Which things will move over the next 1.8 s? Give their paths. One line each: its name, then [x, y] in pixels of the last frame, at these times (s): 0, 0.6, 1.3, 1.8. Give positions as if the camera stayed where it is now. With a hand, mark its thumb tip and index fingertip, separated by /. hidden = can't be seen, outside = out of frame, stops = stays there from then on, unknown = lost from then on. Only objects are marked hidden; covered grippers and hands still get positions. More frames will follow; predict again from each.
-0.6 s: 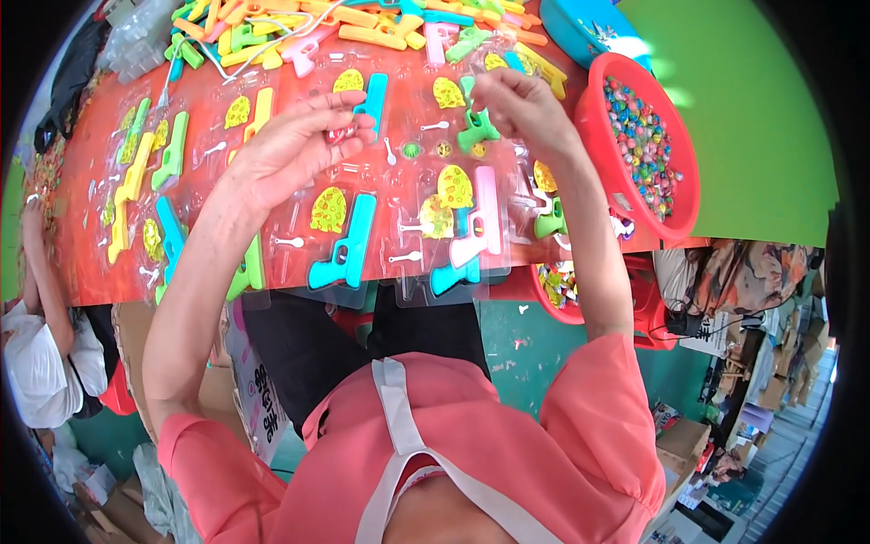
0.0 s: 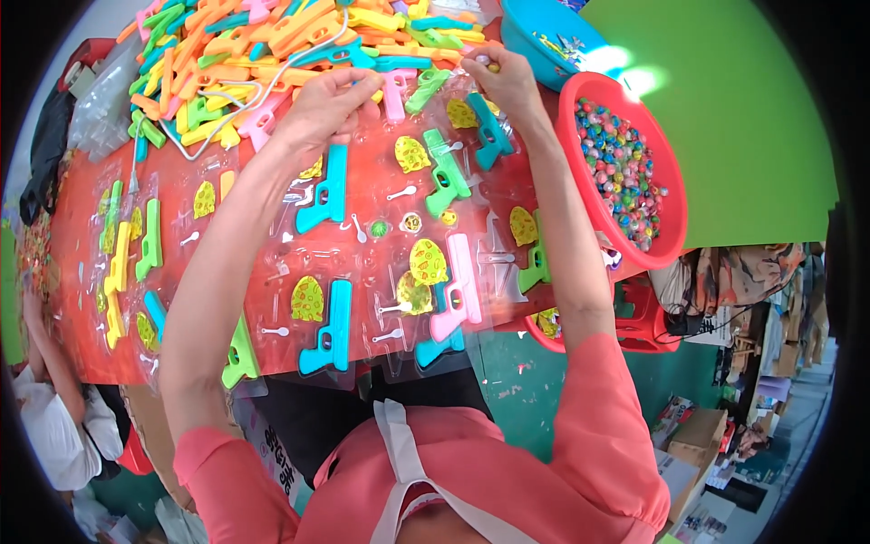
small yellow spinning top: [377, 95] hidden hidden [363, 136]
small multicolored spinning tops: [488, 63] [482, 60] [429, 78] [410, 100]
left hand: [378, 74]/[383, 85] [430, 81]/[421, 74] [294, 101]/[301, 99] [339, 111]/[330, 114]
right hand: [463, 62]/[468, 61] [462, 61]/[467, 59] [425, 93]/[423, 85] [396, 108]/[392, 97]

